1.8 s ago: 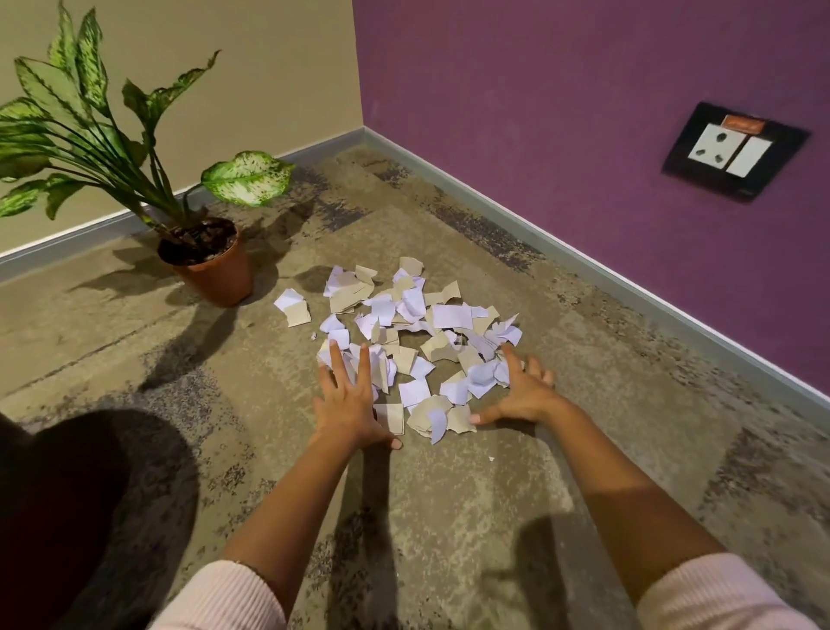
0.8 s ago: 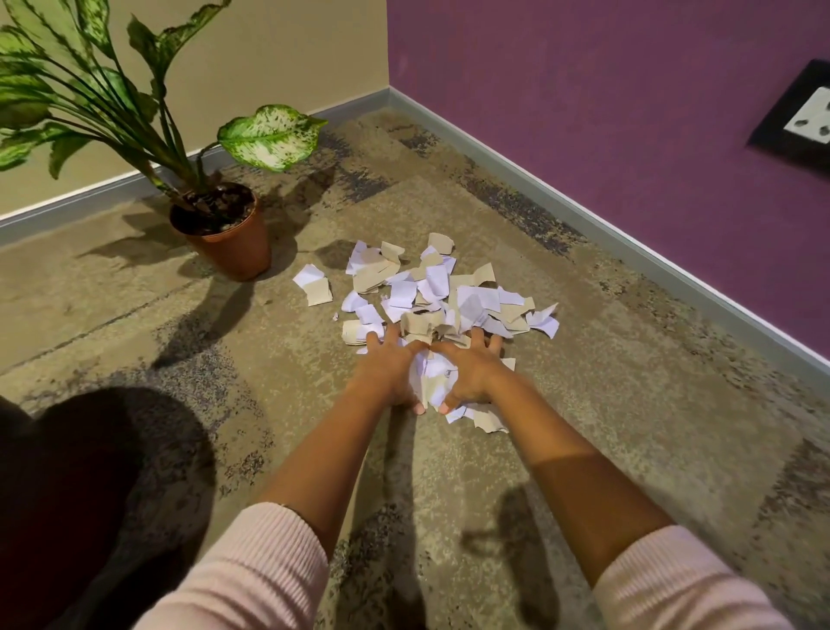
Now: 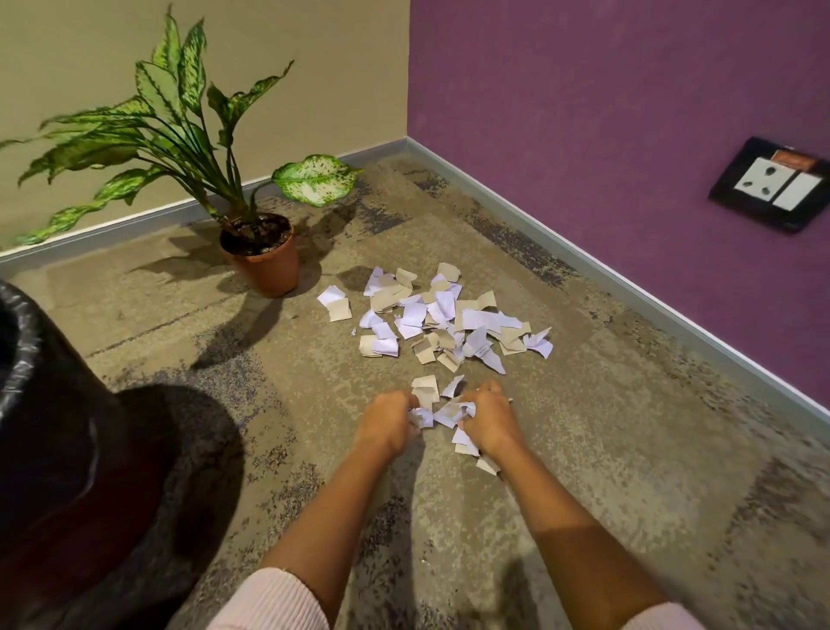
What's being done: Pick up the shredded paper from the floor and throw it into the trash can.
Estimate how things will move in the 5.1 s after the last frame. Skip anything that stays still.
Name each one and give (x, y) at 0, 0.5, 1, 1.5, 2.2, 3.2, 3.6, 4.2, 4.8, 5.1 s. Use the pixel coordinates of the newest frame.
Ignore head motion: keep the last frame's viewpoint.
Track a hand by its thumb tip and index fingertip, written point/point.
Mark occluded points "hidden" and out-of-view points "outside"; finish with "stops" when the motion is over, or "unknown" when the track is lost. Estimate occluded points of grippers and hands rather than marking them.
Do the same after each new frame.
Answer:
bunch of torn paper scraps: (441, 413) (403, 400) (306, 354) (73, 247) outside hidden hidden hidden hidden hidden
left hand: (410, 425)/(414, 408) (368, 406)/(375, 400) (275, 359)/(281, 358) (27, 263)/(38, 247) outside (52, 288)/(64, 265) (306, 371)/(314, 345) (393, 462)/(383, 423) (427, 453)/(417, 382) (430, 456)/(430, 368)
right hand: (464, 418)/(459, 402) (433, 402)/(422, 385) (337, 355)/(319, 337) (111, 258)/(87, 229) outside (120, 310)/(114, 276) (379, 363)/(367, 336) (487, 472)/(484, 416) (457, 416)/(463, 380) (448, 446)/(467, 375)

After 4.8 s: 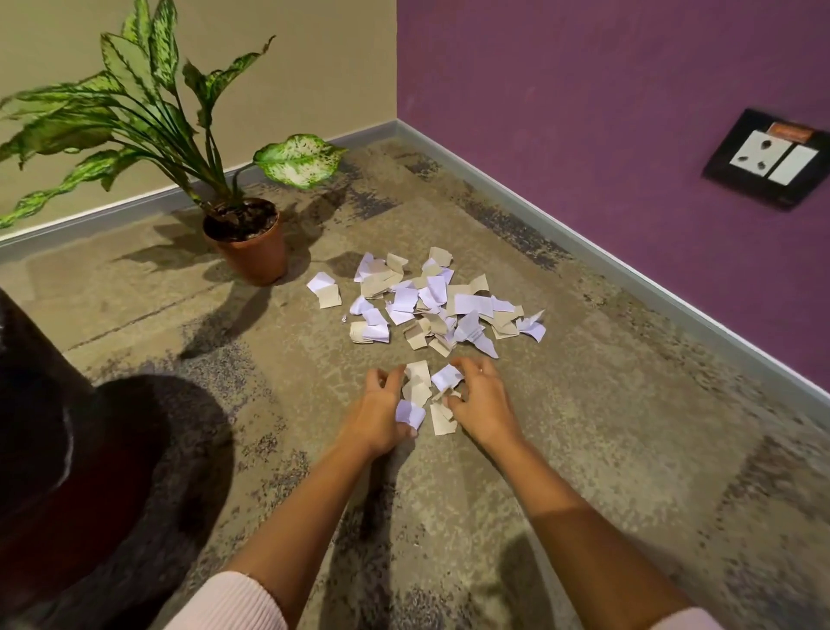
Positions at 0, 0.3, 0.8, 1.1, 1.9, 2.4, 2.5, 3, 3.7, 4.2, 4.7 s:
bunch of torn paper scraps: (428, 396) (433, 390) (432, 392) (429, 406) (396, 411) (329, 379) (296, 359) outside outside hidden hidden
left hand: (415, 437)/(403, 365) (418, 440)/(416, 351) (416, 429)/(426, 372) (413, 422)/(415, 397) (367, 411)/(377, 408) (301, 376)/(312, 373) (276, 360)/(287, 358) outside outside outside (71, 273)/(47, 215)
right hand: (445, 399)/(451, 362) (436, 430)/(455, 357) (427, 430)/(428, 383) (435, 419)/(426, 401) (448, 428)/(441, 412) (390, 386)/(385, 367) (365, 370)/(356, 352) (85, 285)/(80, 260) outside outside (173, 307)/(195, 278)

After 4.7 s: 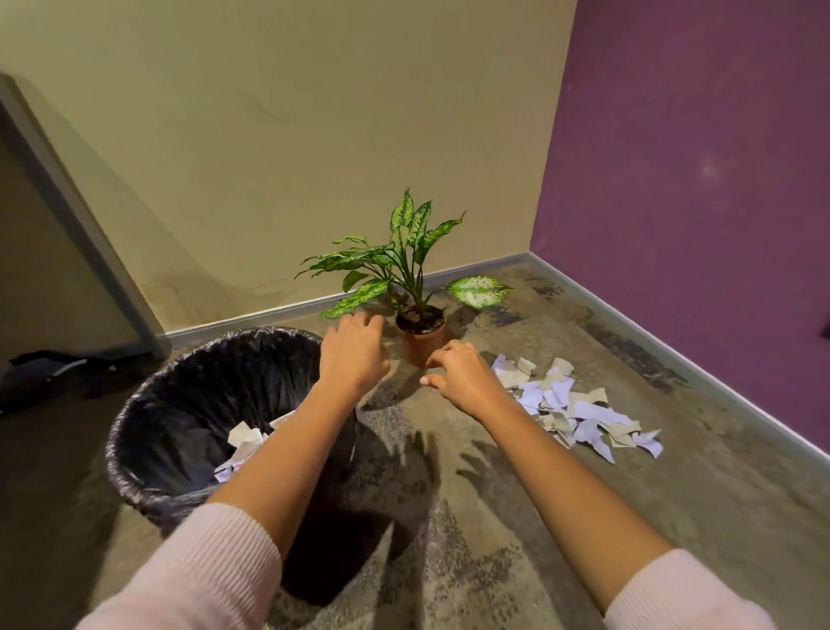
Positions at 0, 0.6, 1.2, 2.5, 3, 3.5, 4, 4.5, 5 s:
bunch of torn paper scraps: (571, 417) (571, 417) (571, 417) (571, 417) (544, 412) (545, 410) (551, 415) (553, 419) (566, 414)
left hand: (384, 351)/(377, 320) (513, 462)/(512, 438) (542, 524)/(543, 504) (510, 476)/(507, 460) (517, 450)/(502, 397) (527, 450)/(518, 381) (539, 441)/(543, 404) (536, 427)/(533, 419) (523, 423)/(520, 419)
right hand: (423, 377)/(430, 361) (591, 463)/(591, 459) (635, 556)/(627, 535) (577, 476)/(576, 476) (561, 433)/(570, 419) (559, 450)/(574, 388) (556, 449)/(551, 404) (559, 438)/(556, 423) (583, 434)/(585, 425)

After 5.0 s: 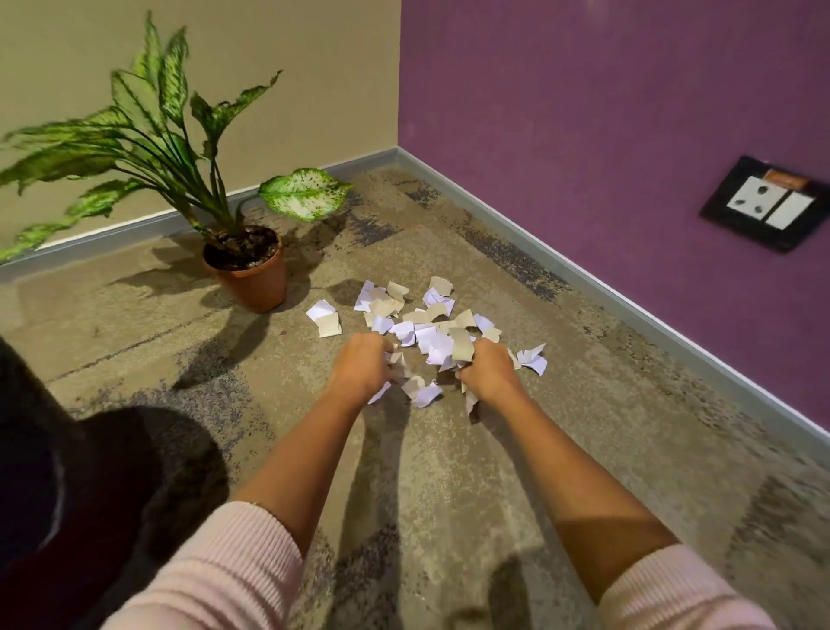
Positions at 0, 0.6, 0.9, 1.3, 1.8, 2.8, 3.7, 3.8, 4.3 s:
bunch of torn paper scraps: (438, 349) (363, 282) (196, 231) outside outside hidden hidden hidden hidden
left hand: (390, 368)/(387, 363) (278, 310)/(273, 297) (43, 254)/(61, 242) outside outside (115, 307)/(132, 279) (358, 437)/(354, 404) (363, 440)/(356, 399) (378, 403)/(366, 350)
right hand: (461, 368)/(464, 355) (399, 316)/(402, 306) (225, 265)/(249, 249) outside outside (177, 329)/(192, 311) (447, 434)/(446, 410) (442, 435)/(443, 405) (418, 397)/(420, 367)

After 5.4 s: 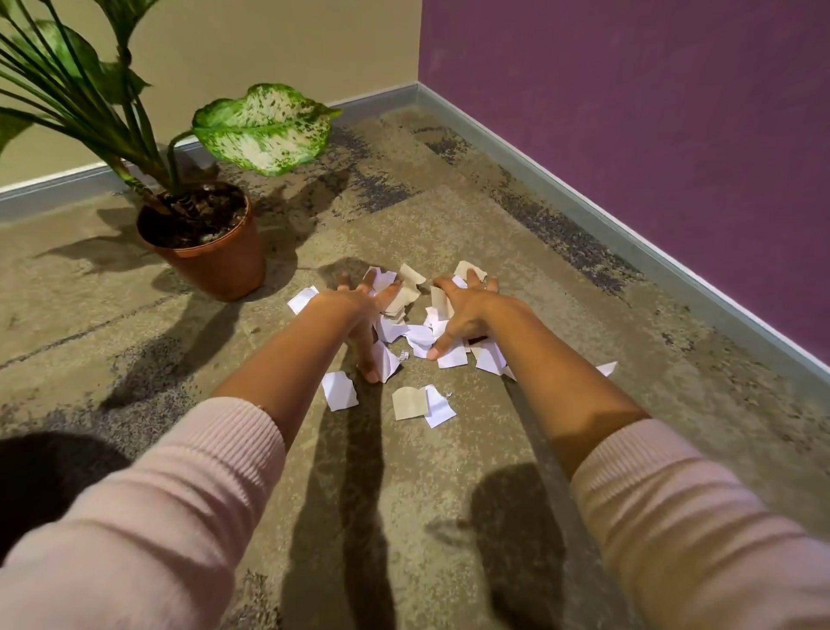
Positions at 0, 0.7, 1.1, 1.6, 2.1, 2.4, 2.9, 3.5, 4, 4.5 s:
bunch of torn paper scraps: (410, 325) (420, 388) (429, 431) (432, 434) (431, 450) (437, 454) (399, 436) outside hidden hidden
left hand: (371, 382)/(400, 278) (392, 400)/(424, 356) (376, 446)/(414, 373) (408, 474)/(422, 381) (403, 451)/(415, 433) (372, 460)/(390, 439) (268, 451)/(312, 429) outside unknown
right hand: (433, 359)/(435, 279) (440, 406)/(422, 367) (452, 462)/(432, 389) (444, 491)/(441, 396) (451, 448)/(437, 414) (459, 466)/(453, 427) (430, 448)/(426, 397) outside unknown

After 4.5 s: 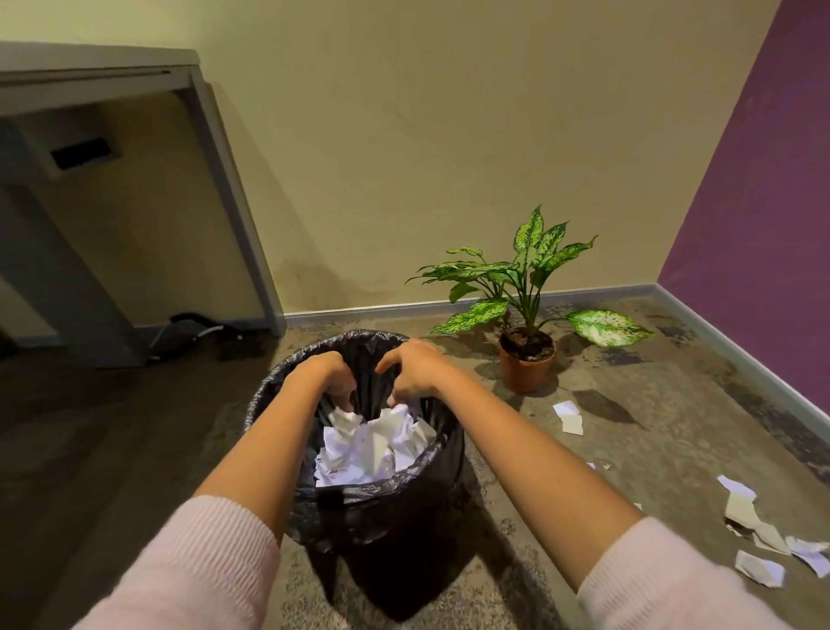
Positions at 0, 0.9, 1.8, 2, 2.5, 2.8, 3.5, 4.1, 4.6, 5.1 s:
bunch of torn paper scraps: (568, 417) (568, 417) (568, 417) (568, 417) (571, 418) (575, 424) (592, 505) (609, 549) stops
bunch of torn paper scraps: hidden (634, 516) (634, 516) (634, 516) (634, 516) (634, 516) (636, 532) (655, 560) (645, 586) (638, 588)
left hand: (348, 410)/(344, 389) (501, 368)/(491, 353) (587, 501)/(580, 480) (592, 495)/(574, 458) (593, 480)/(571, 412) (588, 468)/(577, 402) (591, 495)/(605, 479) (615, 580)/(612, 511) (596, 547)/(611, 533) (599, 549)/(603, 543)
right hand: (390, 401)/(378, 369) (579, 408)/(571, 380) (647, 521)/(634, 506) (636, 498)/(625, 486) (610, 469)/(605, 461) (610, 469)/(605, 468) (632, 509)/(614, 507) (652, 571)/(669, 526) (646, 578)/(625, 536) (663, 605)/(647, 592)

